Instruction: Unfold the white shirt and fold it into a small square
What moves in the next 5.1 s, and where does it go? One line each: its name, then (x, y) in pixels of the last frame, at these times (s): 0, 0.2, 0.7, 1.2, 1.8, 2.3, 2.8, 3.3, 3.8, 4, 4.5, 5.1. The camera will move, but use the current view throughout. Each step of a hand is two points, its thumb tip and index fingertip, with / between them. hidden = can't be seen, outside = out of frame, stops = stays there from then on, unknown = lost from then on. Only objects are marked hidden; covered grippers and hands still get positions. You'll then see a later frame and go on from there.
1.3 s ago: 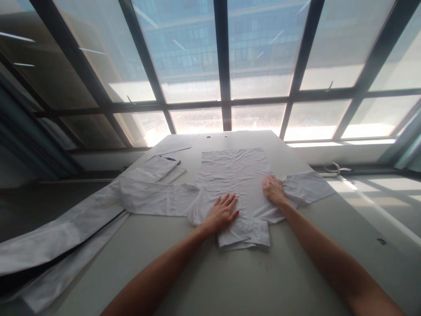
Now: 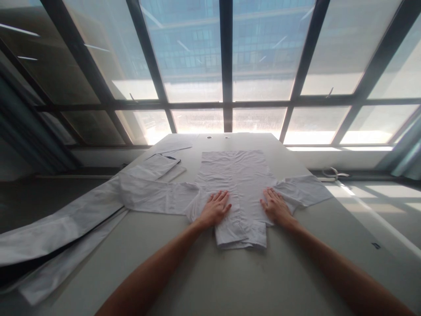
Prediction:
left hand: (229, 205)/(228, 194) (214, 195)/(212, 186) (222, 199)/(223, 190) (226, 204)/(227, 194) (227, 205)/(230, 195) (227, 212)/(229, 201) (238, 199)/(235, 190) (218, 183)/(213, 177) (237, 191)/(236, 183) stops
right hand: (263, 200)/(264, 191) (262, 201)/(263, 191) (263, 200)/(264, 191) (263, 200)/(263, 191) (258, 200)/(257, 189) (256, 211)/(255, 198) (258, 213)/(257, 201) unknown

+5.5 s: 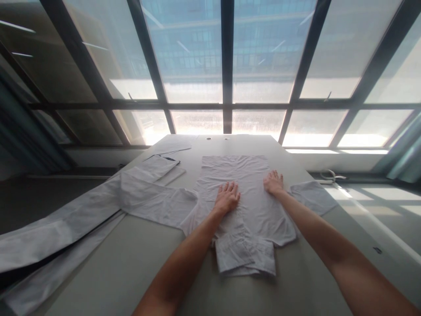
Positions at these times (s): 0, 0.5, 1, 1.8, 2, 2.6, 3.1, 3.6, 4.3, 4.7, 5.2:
left hand: (239, 194)/(237, 185) (240, 193)/(237, 185) (219, 177)/(216, 172) (228, 179)/(228, 173) (231, 186)/(229, 179) (230, 194)/(229, 186) (232, 189)/(232, 181) stops
right hand: (263, 179)/(266, 173) (246, 182)/(248, 175) (247, 182)/(248, 175) (246, 182)/(248, 175) (246, 182)/(248, 175) (244, 188)/(245, 180) (253, 179)/(255, 173) (240, 181)/(240, 174) (256, 192)/(258, 183) (250, 209)/(253, 196) (244, 201)/(244, 190)

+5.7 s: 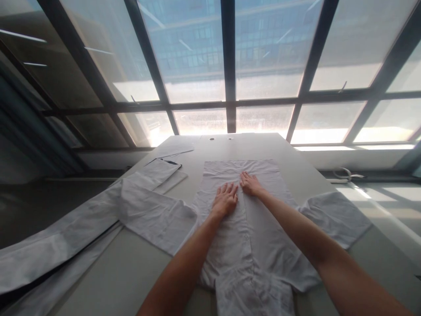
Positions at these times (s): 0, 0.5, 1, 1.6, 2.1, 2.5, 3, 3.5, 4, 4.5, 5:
right hand: (240, 181)/(240, 174) (239, 168)/(239, 163) (239, 165)/(239, 166) (239, 167)/(238, 167) (239, 165)/(240, 159) (238, 161)/(236, 156) (236, 162)/(235, 158) (238, 171)/(236, 165) (242, 181)/(237, 173) (267, 163)/(269, 159) (240, 173)/(240, 167)

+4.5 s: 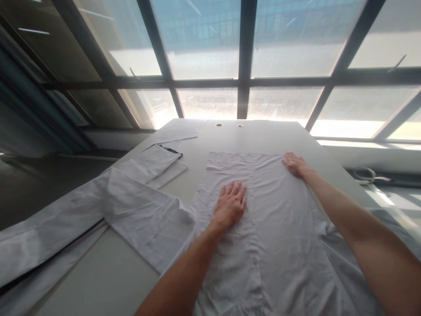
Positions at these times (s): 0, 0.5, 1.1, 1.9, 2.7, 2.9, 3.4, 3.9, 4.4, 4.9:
right hand: (284, 160)/(286, 154) (250, 170)/(251, 162) (248, 171)/(248, 163) (246, 181)/(243, 171) stops

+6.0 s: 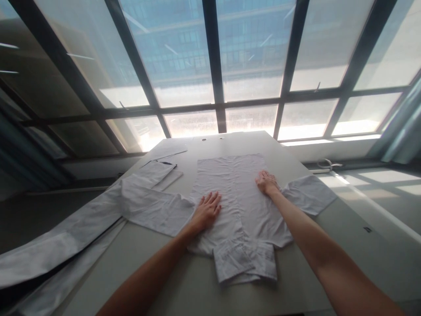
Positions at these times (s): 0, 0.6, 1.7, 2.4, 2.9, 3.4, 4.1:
left hand: (220, 205)/(221, 195) (220, 205)/(221, 195) (220, 203)/(221, 193) (220, 203)/(221, 193) (220, 203)/(221, 193) (228, 200)/(231, 190) (241, 199)/(236, 187)
right hand: (257, 179)/(259, 172) (259, 179)/(258, 177) (318, 188)/(316, 182) (306, 188)/(307, 183) (312, 201)/(314, 201) (310, 187)/(309, 191) (259, 168)/(244, 172)

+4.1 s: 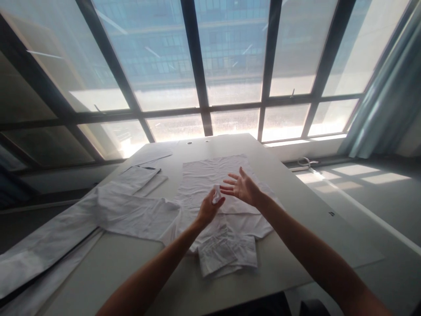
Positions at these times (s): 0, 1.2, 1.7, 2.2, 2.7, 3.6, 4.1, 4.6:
left hand: (225, 198)/(220, 187) (192, 174)/(193, 171) (193, 175)/(193, 173) (191, 168)/(189, 165) (236, 193)/(240, 189) (216, 179)/(215, 175) (195, 169)/(190, 167) (216, 168)/(218, 164)
right hand: (239, 167)/(227, 172) (258, 185)/(252, 181) stops

